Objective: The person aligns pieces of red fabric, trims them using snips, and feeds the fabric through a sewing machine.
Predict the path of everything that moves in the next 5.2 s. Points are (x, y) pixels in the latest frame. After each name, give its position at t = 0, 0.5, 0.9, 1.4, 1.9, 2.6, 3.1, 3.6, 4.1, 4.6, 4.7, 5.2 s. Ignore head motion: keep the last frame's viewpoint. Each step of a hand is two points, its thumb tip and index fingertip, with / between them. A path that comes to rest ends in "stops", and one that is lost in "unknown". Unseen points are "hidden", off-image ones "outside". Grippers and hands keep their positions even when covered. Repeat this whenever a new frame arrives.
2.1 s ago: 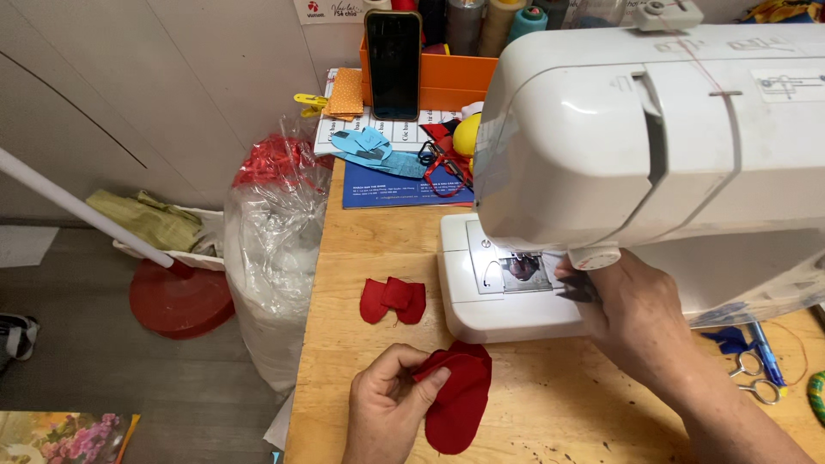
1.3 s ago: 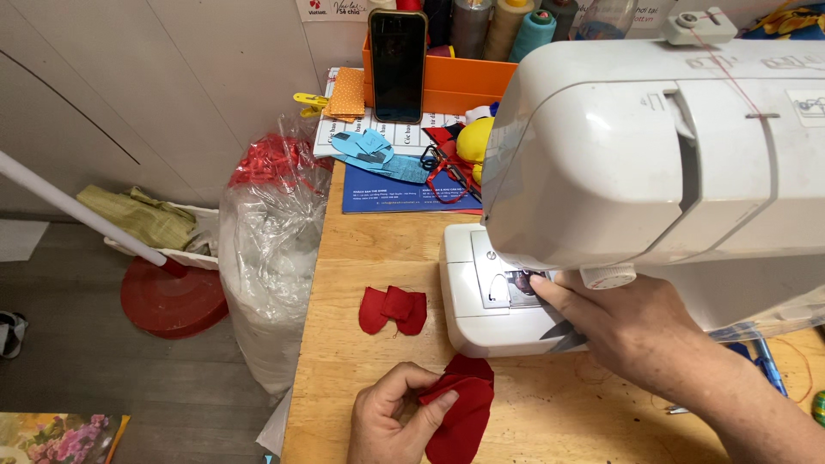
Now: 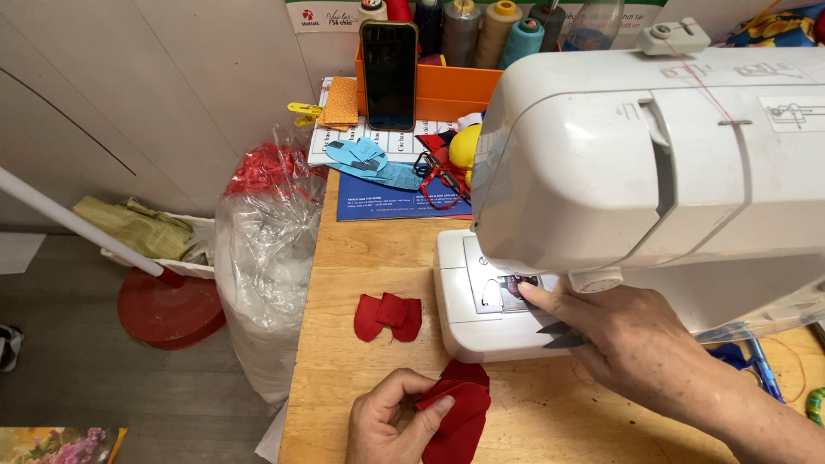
red oval layered fabric piece: (456, 419) (457, 416) (458, 414) (461, 411) (460, 417) outside (623, 447) (632, 449) (633, 451) (643, 455) (651, 455) (663, 458)
metal thread snips with dark blades: (563, 335) (576, 314) (553, 337) (569, 309) (598, 356) (642, 426) hidden hidden hidden hidden hidden hidden
left hand: (451, 401)/(439, 395) (451, 399)/(437, 395) (451, 398)/(441, 393) (452, 394)/(438, 390) (445, 390)/(436, 388) (532, 424)/(542, 426) (624, 426)/(644, 407) (634, 443)/(615, 399) (629, 438)/(636, 406) (647, 436)/(644, 432) (653, 441)/(642, 438) (653, 440)/(642, 446)
right hand: (591, 341)/(528, 289) (579, 329)/(542, 288) (559, 339)/(521, 291) (590, 300)/(530, 246) (607, 277)/(604, 249) (628, 458)/(627, 407) (632, 443)/(639, 430) (644, 435)/(669, 407) (642, 443)/(658, 407) (644, 452)/(642, 434) (650, 449)/(649, 432) (674, 462)/(672, 450)

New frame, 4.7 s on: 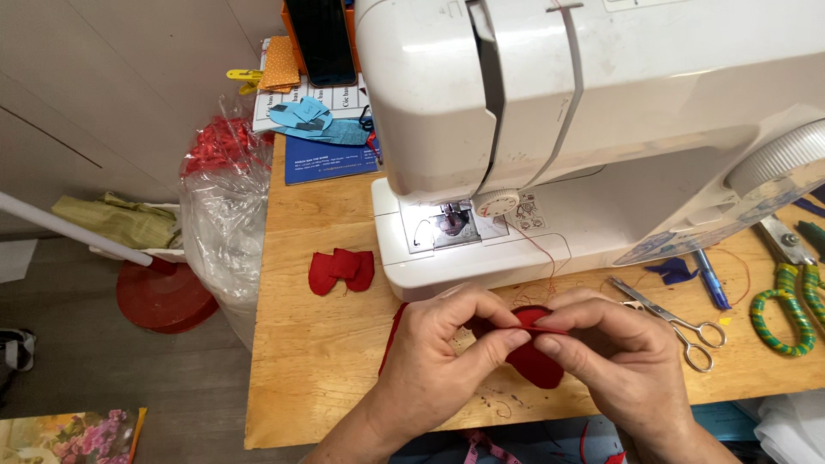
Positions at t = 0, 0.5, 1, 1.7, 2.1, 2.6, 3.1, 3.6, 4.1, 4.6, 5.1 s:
red oval layered fabric piece: (535, 348) (539, 347) (537, 352) (523, 343) (522, 349) (520, 355) (517, 350) (520, 342) (538, 339) (541, 338) (530, 325)
left hand: (526, 332)/(517, 331) (522, 330)/(511, 336) (524, 333)/(508, 341) (504, 325)/(499, 287) (503, 330)/(506, 295) (516, 329)/(507, 290) (506, 326)/(506, 308) (519, 338)/(501, 317) (518, 351)/(507, 324) (523, 356)/(507, 323) (508, 335)/(490, 335)
right hand: (544, 346)/(544, 331) (557, 351)/(558, 342) (553, 344)/(577, 352) (541, 330)/(538, 315) (539, 332)/(537, 329) (532, 328)/(529, 325) (546, 317)/(549, 315) (545, 316)/(548, 318) (565, 307)/(564, 303) (582, 307)/(576, 299) (576, 314)/(576, 307)

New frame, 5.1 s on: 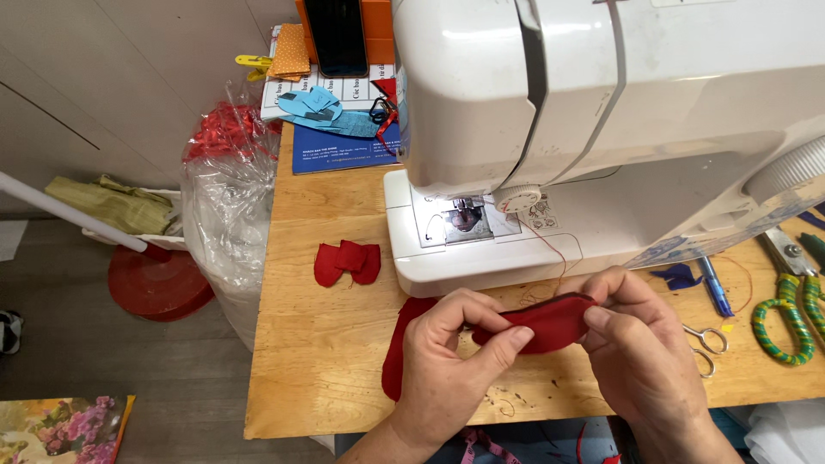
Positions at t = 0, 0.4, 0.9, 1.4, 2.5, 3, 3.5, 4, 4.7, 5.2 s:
red oval layered fabric piece: (544, 324) (539, 331) (543, 321) (547, 320) (446, 252) (433, 237) stops
red oval stitched fabric piece: (398, 347) (398, 347) (398, 347) (398, 347) (398, 347) (398, 347) (449, 363) (514, 382) (540, 415) (530, 341)
left hand: (526, 332)/(508, 331) (519, 316)/(503, 323) (518, 340)/(497, 314) (514, 350)/(500, 324) (410, 238)/(406, 240) (369, 225)/(356, 233) (445, 369)/(432, 364) (486, 364)/(494, 343) (517, 416)/(558, 365) (508, 347)/(508, 310)
right hand: (592, 314)/(592, 307) (583, 307)/(601, 296) (587, 301)/(576, 283) (599, 302)/(592, 281) (500, 256)/(484, 245) (489, 267)/(481, 233) (490, 375)/(478, 311) (561, 365)/(572, 349) (597, 373)/(589, 366) (593, 372)/(585, 371)

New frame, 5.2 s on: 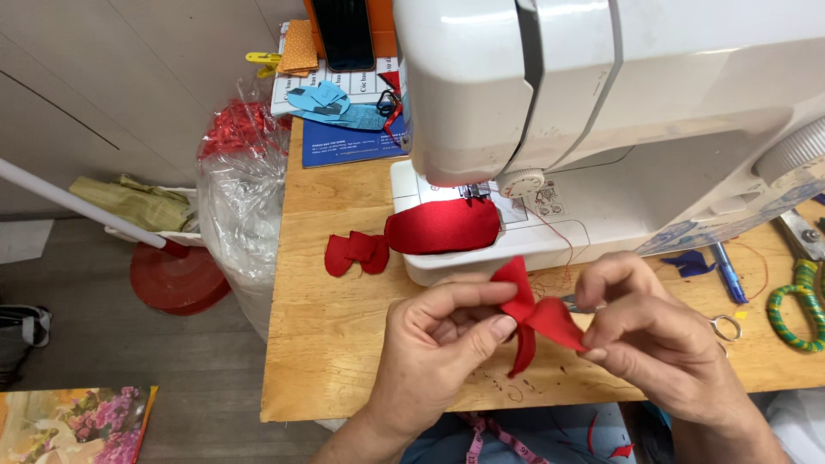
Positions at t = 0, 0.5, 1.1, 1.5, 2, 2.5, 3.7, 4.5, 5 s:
red oval stitched fabric piece: (531, 317) (539, 323) (527, 315) (521, 312) (517, 313) (523, 318) (553, 318) (561, 305) (572, 321)
left hand: (511, 325)/(512, 289) (499, 320)/(517, 289) (502, 311)/(499, 290) (489, 297)/(494, 281) (472, 283)/(479, 275) (478, 283)/(486, 282) (515, 327)/(503, 274) (565, 381)/(540, 286) (548, 366)/(542, 343)
right hand: (596, 349)/(588, 348) (564, 321)/(555, 271) (564, 325)/(577, 310) (538, 354)/(523, 319) (566, 318)/(539, 297) (572, 311)/(545, 300) (617, 308)/(606, 309) (580, 316)/(563, 256) (605, 291)/(592, 287)

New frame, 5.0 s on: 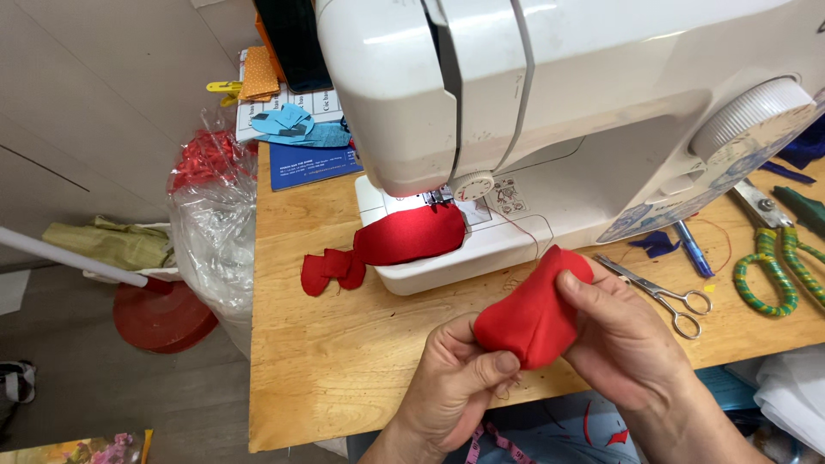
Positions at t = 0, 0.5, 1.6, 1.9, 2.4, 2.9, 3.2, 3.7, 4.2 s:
red oval stitched fabric piece: (535, 313) (534, 311) (547, 287) (593, 361) (598, 379) (600, 384) (589, 374) (583, 381) (539, 351)
left hand: (518, 359)/(511, 337) (525, 381)/(526, 321) (536, 350)/(523, 321) (516, 364)/(501, 348) (523, 371)/(493, 368) (531, 355)/(511, 343) (551, 368)/(542, 364) (564, 360)/(547, 378) (497, 335)/(487, 330)
right hand: (563, 280)/(553, 278) (569, 265)/(569, 278) (575, 289)/(588, 257) (643, 327)/(636, 333) (655, 367)/(670, 363) (705, 371)/(690, 371) (682, 358)/(589, 338) (579, 336)/(573, 360) (574, 358)/(541, 304)

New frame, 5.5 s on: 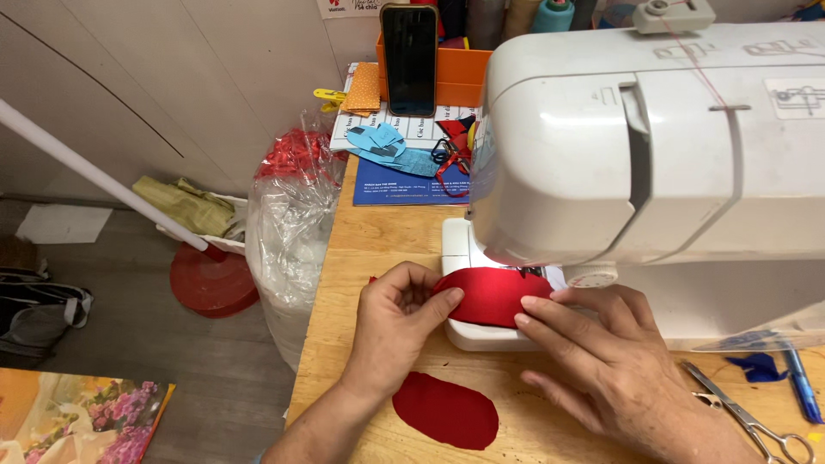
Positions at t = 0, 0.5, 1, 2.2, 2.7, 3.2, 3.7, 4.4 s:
red oval layered fabric piece: (492, 296) (499, 302) (533, 360) (537, 423) (508, 360) (493, 329) (495, 317) (488, 330)
left hand: (459, 293)/(446, 289) (458, 288)/(459, 278) (507, 315)/(526, 285) (498, 346)/(506, 325) (491, 297)/(486, 282) (506, 274)/(496, 242) (431, 330)/(420, 323) (463, 364)/(442, 369)
right hand: (523, 373)/(520, 315) (531, 394)/(536, 339) (545, 386)/(557, 381) (548, 449)/(559, 414) (539, 405)/(521, 353) (559, 355)/(535, 311) (533, 343)/(526, 294) (523, 369)/(522, 304)

